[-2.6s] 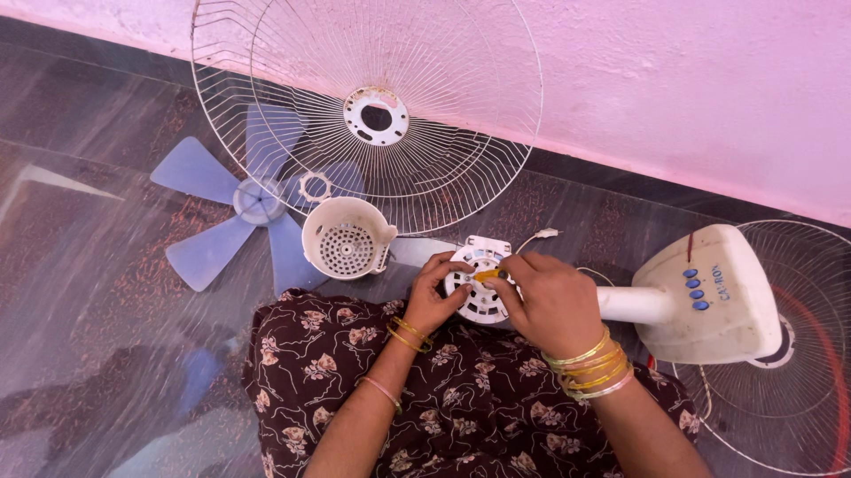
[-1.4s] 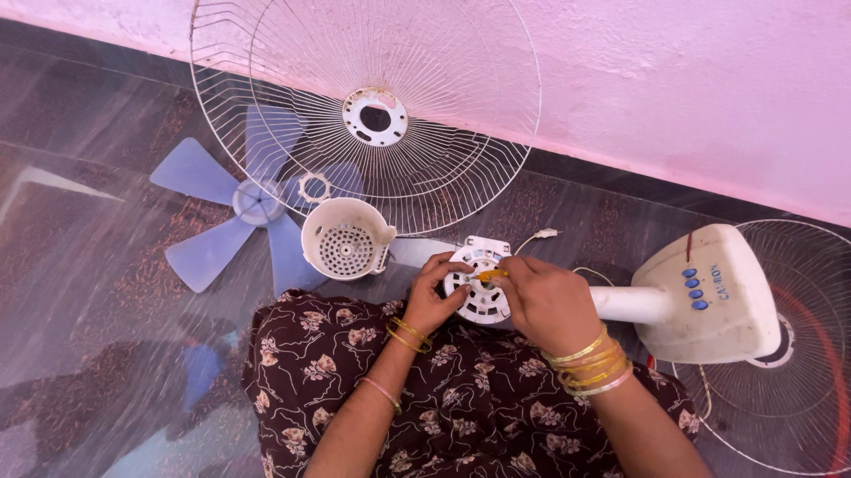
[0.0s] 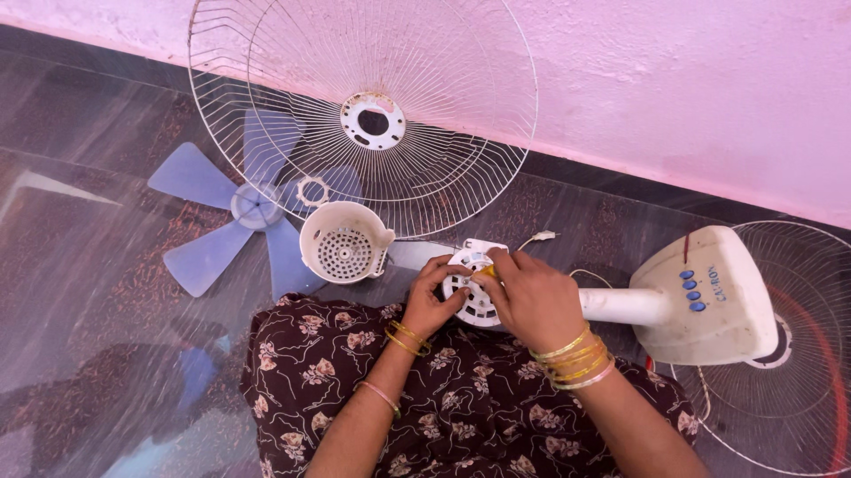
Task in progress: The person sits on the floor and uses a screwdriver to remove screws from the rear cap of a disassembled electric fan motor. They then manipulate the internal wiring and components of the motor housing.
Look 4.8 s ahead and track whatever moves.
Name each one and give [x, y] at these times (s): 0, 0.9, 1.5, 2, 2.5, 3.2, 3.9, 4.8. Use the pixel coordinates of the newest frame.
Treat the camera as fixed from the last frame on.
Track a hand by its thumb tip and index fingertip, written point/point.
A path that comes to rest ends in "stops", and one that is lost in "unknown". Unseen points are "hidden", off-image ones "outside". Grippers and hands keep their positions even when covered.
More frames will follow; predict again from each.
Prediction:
right hand: [477, 277]/[495, 257] [484, 276]/[500, 275] [498, 285]/[497, 267] [477, 277]/[509, 279] [497, 295]/[482, 270] [475, 281]/[501, 270] [510, 296]/[489, 271] [483, 285]/[505, 281]

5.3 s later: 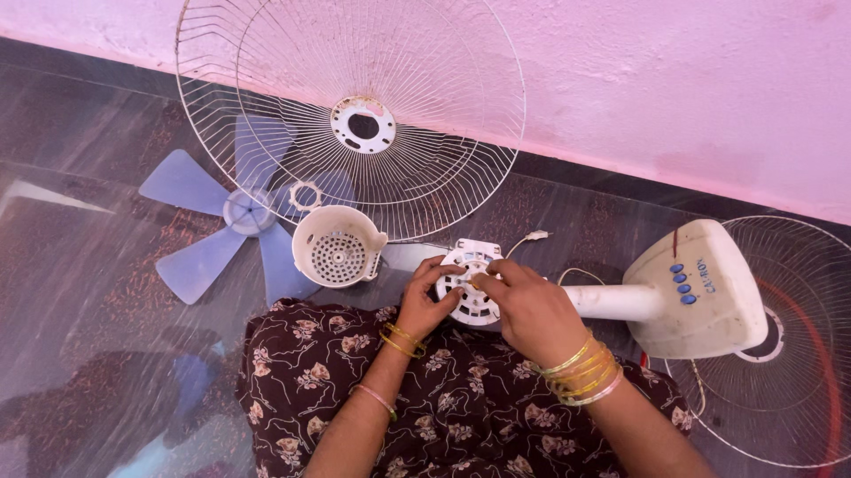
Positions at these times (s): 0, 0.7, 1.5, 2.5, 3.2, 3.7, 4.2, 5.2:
yellow-handled screwdriver: [479, 281] [474, 278] [473, 278] [475, 279] [473, 282] [484, 279] [555, 232] [551, 230]
left hand: [460, 293]/[461, 272] [459, 293]/[459, 272] [460, 293]/[460, 272] [462, 295]/[460, 271] [459, 294]/[460, 270] [460, 295]/[459, 270] [457, 292]/[453, 257] [459, 291]/[446, 253]
right hand: [503, 302]/[477, 279] [484, 289]/[485, 276] [491, 300]/[471, 281] [478, 289]/[492, 278] [475, 286]/[489, 283] [489, 272]/[494, 272] [575, 242]/[571, 230] [561, 240]/[571, 238]

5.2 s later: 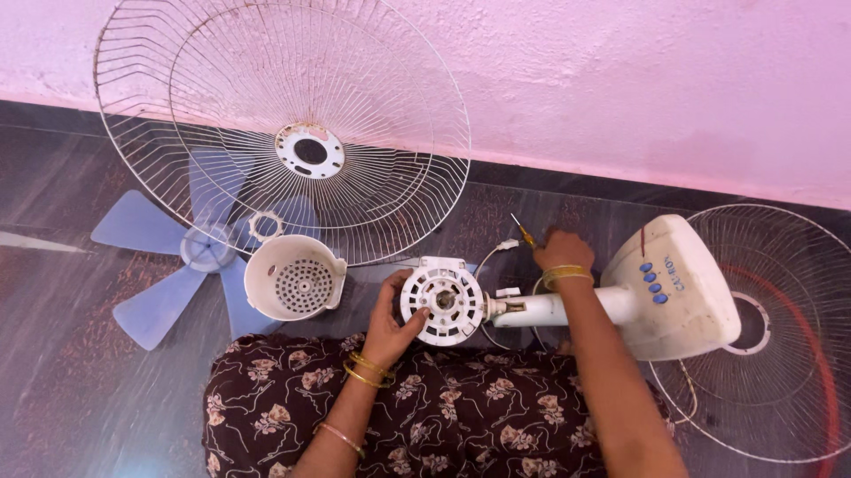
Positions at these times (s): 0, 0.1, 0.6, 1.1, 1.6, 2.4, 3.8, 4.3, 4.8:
left hand: [429, 312]/[413, 272] [429, 312]/[411, 272] [427, 306]/[410, 273] [422, 303]/[416, 281] [414, 318]/[411, 269] [410, 323]/[412, 276] [413, 312]/[414, 282] stops
right hand: [537, 245]/[549, 241] [534, 251]/[541, 247] [532, 328]/[526, 272] [543, 318]/[530, 291] [532, 317]/[525, 286] [500, 286]/[501, 271] [509, 287]/[492, 271] [495, 289]/[489, 284] [508, 284]/[492, 279]

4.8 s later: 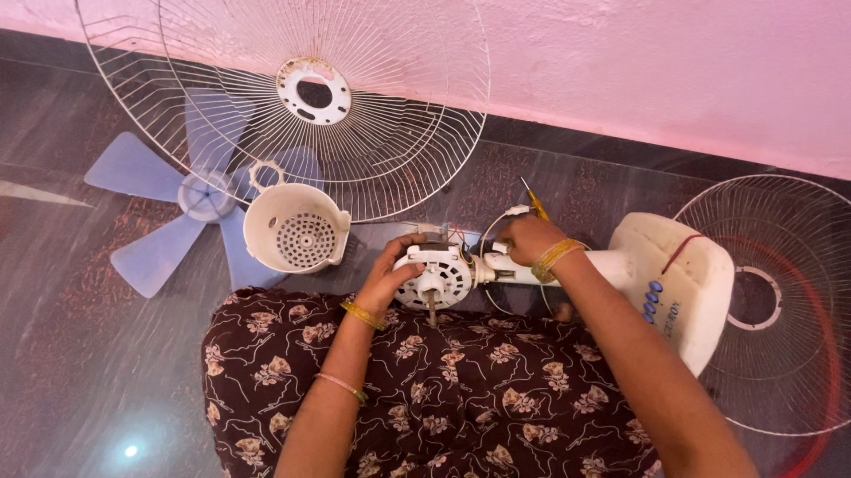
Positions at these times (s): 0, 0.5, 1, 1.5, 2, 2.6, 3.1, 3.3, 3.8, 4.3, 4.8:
left hand: [420, 267]/[421, 239] [420, 267]/[422, 239] [435, 283]/[435, 255] [434, 307]/[438, 272] [431, 257]/[426, 258] [444, 247]/[443, 257] [453, 258]/[445, 258] [451, 255]/[445, 256] [450, 253]/[448, 253] [448, 252]/[450, 253] [468, 274]/[443, 254]
right hand: [516, 247]/[500, 242] [522, 251]/[493, 243] [533, 295]/[521, 248] [539, 289]/[526, 247] [467, 264]/[459, 236] [463, 257]/[458, 246] [464, 268]/[457, 240] [470, 266]/[458, 235] [478, 250]/[470, 240] [464, 260]/[467, 250] [465, 254]/[468, 248]

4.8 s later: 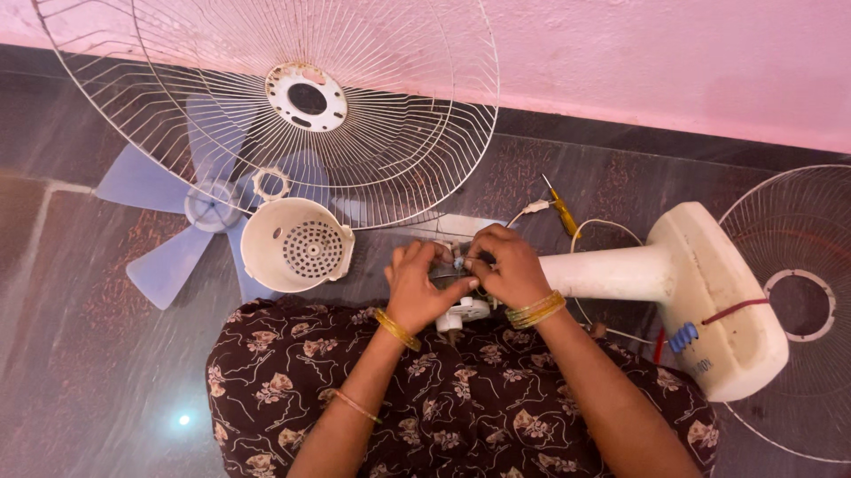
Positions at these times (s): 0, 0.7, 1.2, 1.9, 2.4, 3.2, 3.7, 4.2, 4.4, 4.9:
left hand: [473, 286]/[448, 264] [454, 275]/[448, 264] [457, 279]/[449, 262] [455, 274]/[451, 263] [454, 274]/[451, 266] [456, 270]/[450, 264] [456, 270]/[449, 264] [456, 270]/[456, 260] [454, 267]/[454, 258] [448, 267]/[451, 261]

